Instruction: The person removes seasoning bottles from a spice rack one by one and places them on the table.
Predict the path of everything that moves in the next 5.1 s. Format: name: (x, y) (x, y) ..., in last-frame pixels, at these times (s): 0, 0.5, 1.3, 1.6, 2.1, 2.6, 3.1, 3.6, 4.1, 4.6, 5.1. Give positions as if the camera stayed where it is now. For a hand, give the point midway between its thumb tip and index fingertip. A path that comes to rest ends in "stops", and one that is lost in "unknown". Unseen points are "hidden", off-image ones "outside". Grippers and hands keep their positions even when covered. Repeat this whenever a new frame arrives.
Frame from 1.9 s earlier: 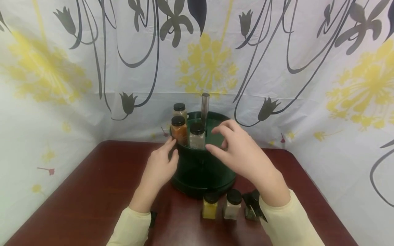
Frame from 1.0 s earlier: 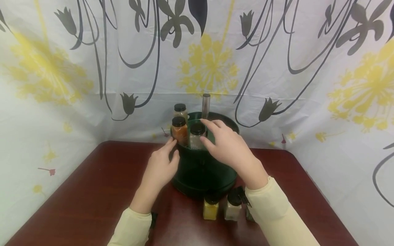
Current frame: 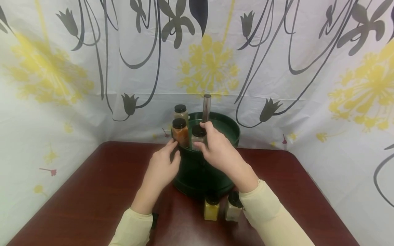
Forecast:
black-lidded jar of gray-white seasoning: (199, 138) (201, 137) (202, 134) (197, 142) (195, 153) (192, 164) (189, 174) (187, 179) (188, 190) (188, 195) (188, 199)
right hand: (201, 135) (203, 131) (204, 125) (199, 133) (196, 145) (193, 155) (189, 165) (188, 170) (188, 185) (188, 190) (189, 195)

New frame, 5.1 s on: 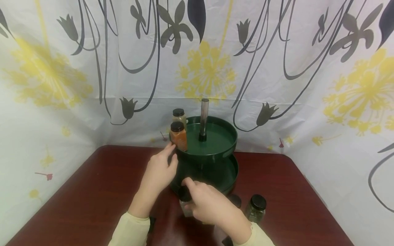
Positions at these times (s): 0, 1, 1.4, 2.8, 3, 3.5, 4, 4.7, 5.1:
black-lidded jar of gray-white seasoning: (187, 202) (190, 209) stops
black-lidded jar of orange seasoning: (179, 135) (179, 135) (179, 138) (192, 144) stops
black-lidded jar of beige seasoning: (179, 119) (179, 119) (178, 120) (176, 130) stops
left hand: (180, 149) (180, 149) (183, 151) (199, 162) (198, 162) (184, 151) stops
right hand: (187, 198) (192, 205) (193, 206) (191, 205) (190, 206) (189, 208) (189, 207) (186, 201) (189, 182)

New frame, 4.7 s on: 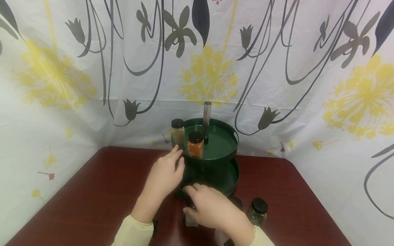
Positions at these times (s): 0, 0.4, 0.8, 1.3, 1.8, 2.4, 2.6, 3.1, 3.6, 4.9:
black-lidded jar of orange seasoning: (196, 146) (196, 146) (196, 146) (196, 146) (194, 146) (195, 144) (196, 143) (205, 143) (213, 152) (215, 181)
right hand: (187, 202) (191, 183) (203, 155) (198, 132) (191, 140) (193, 139) (195, 135) (205, 134) (213, 143) (212, 174)

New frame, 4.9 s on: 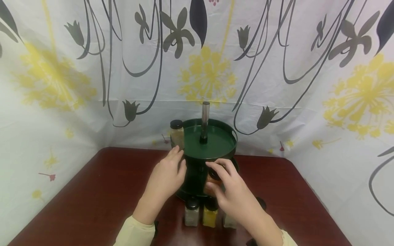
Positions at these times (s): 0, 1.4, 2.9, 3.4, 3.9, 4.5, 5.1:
black-lidded jar of orange seasoning: (214, 180) (216, 179) (171, 195) (166, 208) (170, 212) stops
left hand: (188, 156) (162, 173) (173, 153) (177, 151) (178, 152) (179, 152) (183, 157)
right hand: (210, 174) (212, 171) (166, 188) (163, 203) (170, 209) (170, 208) (173, 205)

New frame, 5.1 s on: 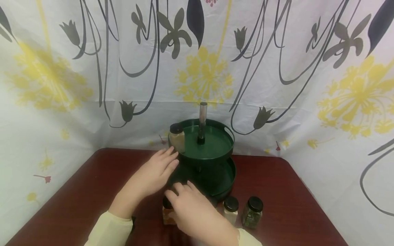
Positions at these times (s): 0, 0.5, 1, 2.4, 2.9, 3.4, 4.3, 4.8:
black-lidded jar of beige seasoning: (177, 137) (182, 141) (191, 145) (199, 142) (203, 150) (207, 170) (200, 177) (198, 179)
left hand: (181, 158) (189, 165) (199, 174) (181, 159) (176, 161) (177, 165) (177, 167) (172, 165)
right hand: (171, 206) (193, 160) (196, 138) (201, 133) (203, 142) (204, 162) (198, 170) (196, 171)

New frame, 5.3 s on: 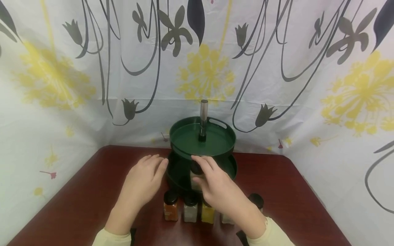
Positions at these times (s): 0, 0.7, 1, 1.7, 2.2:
black-lidded jar of beige seasoning: (198, 176) (225, 171) (238, 172) (272, 180) (278, 201)
right hand: (195, 167) (224, 161) (237, 162) (271, 172) (277, 192)

